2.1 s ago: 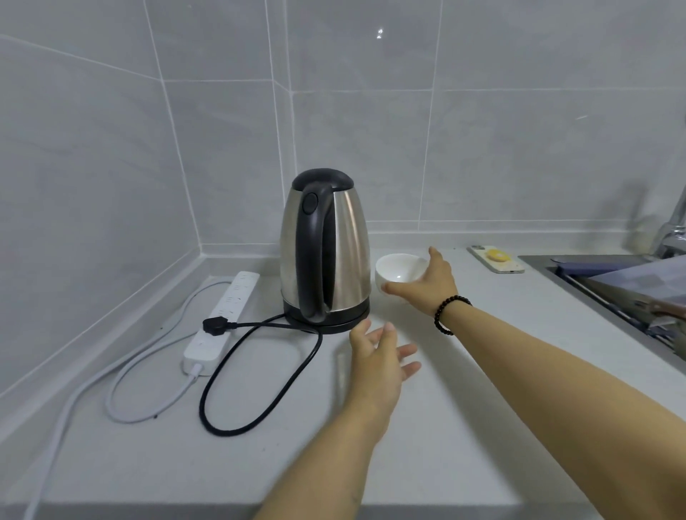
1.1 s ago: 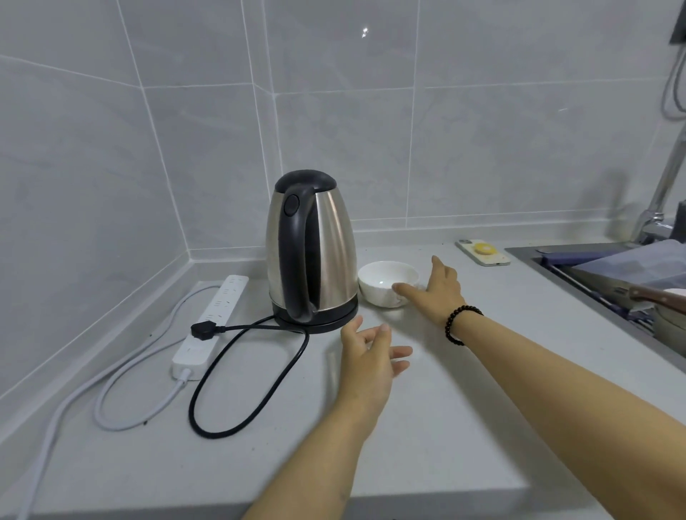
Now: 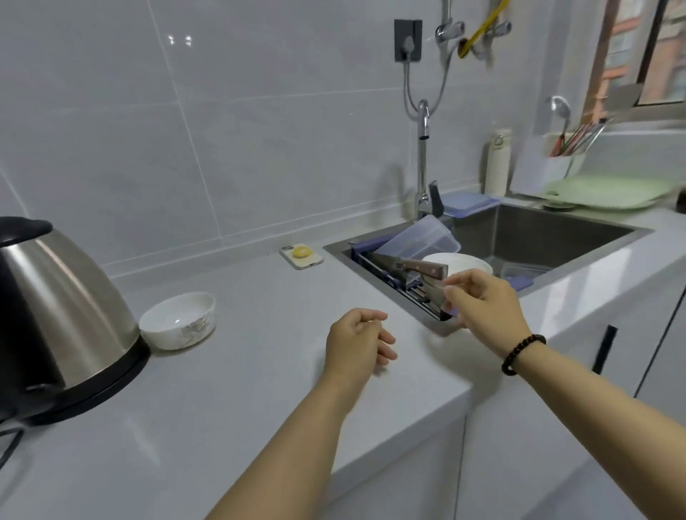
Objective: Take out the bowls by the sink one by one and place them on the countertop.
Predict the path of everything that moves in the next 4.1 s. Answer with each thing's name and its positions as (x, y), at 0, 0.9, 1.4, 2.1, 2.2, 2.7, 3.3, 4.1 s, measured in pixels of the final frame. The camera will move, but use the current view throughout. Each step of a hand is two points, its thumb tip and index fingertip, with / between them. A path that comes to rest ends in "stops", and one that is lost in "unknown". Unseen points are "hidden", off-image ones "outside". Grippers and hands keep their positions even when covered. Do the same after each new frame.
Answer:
small white floral bowl: (457, 267) (453, 271) (457, 268) (435, 225) (415, 224) (244, 300) (125, 386) (163, 364)
left hand: (370, 329)/(386, 320) (375, 330)/(391, 321) (374, 327)/(390, 320) (350, 330)/(365, 317) (340, 325)/(349, 317) (194, 314)/(215, 317) (96, 402)/(130, 389) (83, 407)/(99, 391)
right hand: (449, 292)/(443, 287) (483, 274)/(490, 276) (486, 264)/(490, 271) (468, 228)/(466, 233) (451, 227)/(446, 233) (301, 291)/(289, 316) (93, 426)/(176, 311) (141, 400)/(204, 331)

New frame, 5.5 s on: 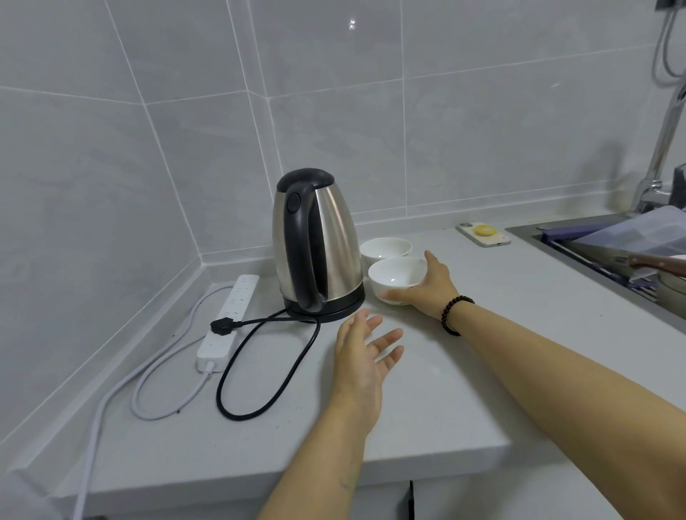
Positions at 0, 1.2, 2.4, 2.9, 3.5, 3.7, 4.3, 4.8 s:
small white floral bowl: (397, 279) (401, 266) stops
large dark-rimmed floral bowl: (674, 286) (674, 286) outside outside outside (591, 204) (422, 313) (423, 321)
left hand: (361, 312)/(374, 309) (586, 293)/(597, 285) (568, 288)/(544, 273) (566, 288)/(553, 274) (585, 286)/(544, 250) (554, 242)/(501, 221) (391, 322)/(388, 292) (390, 322)/(389, 295)
right hand: (381, 289)/(424, 254) outside outside outside outside outside/(663, 196) (482, 306)/(465, 300) (472, 316)/(480, 323)

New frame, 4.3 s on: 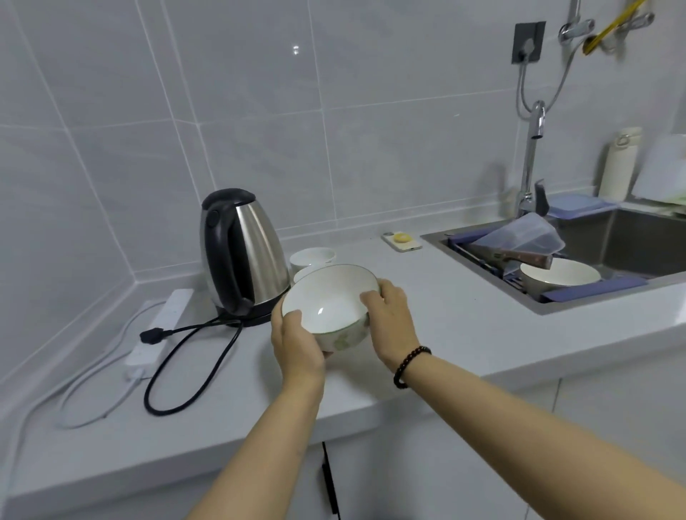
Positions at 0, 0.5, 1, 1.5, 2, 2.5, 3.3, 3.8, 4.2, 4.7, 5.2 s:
large dark-rimmed floral bowl: (331, 307) (334, 314) (329, 304) (326, 296) (329, 287) (328, 288) (329, 282) stops
large dark-rimmed floral bowl: (560, 279) (560, 279) (560, 279) (560, 279) (560, 279) (560, 279) (560, 279) (560, 279) (560, 279) (559, 271) (586, 242)
left hand: (298, 314)/(298, 289) (302, 316)/(303, 294) (299, 307)/(296, 287) (296, 293)/(297, 281) (300, 274)/(311, 271) (308, 279)/(286, 277) (391, 273)/(385, 250) (498, 285)/(488, 259) (508, 297)/(511, 276) stops
right hand: (363, 293)/(357, 291) (367, 305)/(373, 309) (360, 291)/(367, 298) (359, 286)/(363, 287) (362, 279)/(364, 281) (358, 274)/(351, 279) (438, 277)/(427, 265) (559, 255)/(553, 249) (605, 269)/(599, 274) (590, 271)/(591, 271) (623, 253)/(631, 253)

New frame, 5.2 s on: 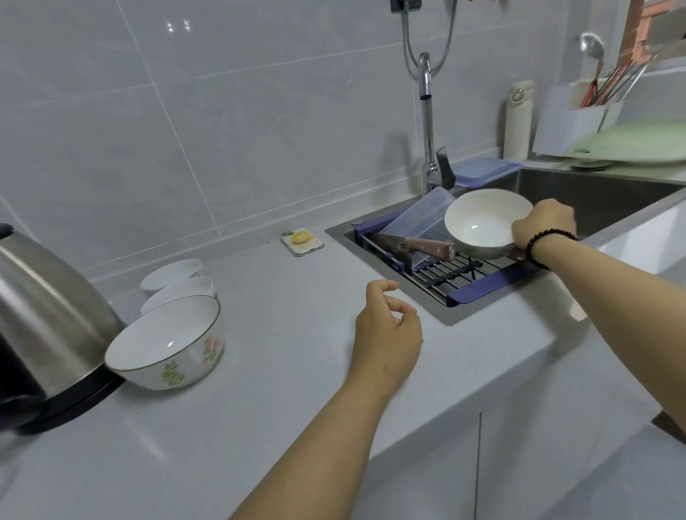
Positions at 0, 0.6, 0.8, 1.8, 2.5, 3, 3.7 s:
large dark-rimmed floral bowl: (489, 222) (459, 181) (415, 202) (141, 435) (150, 434) (156, 401) (156, 401)
left hand: (404, 310)/(404, 285) (385, 313)/(377, 286) (352, 315)/(344, 294) (72, 466)/(106, 408) (85, 463)/(120, 421) (100, 422)/(131, 386) (109, 403)/(103, 381)
right hand: (530, 226)/(539, 223) (517, 176)/(504, 183) (475, 191)/(468, 200) (203, 403)/(189, 382) (208, 410)/(203, 388) (209, 374)/(207, 364) (206, 375)/(203, 368)

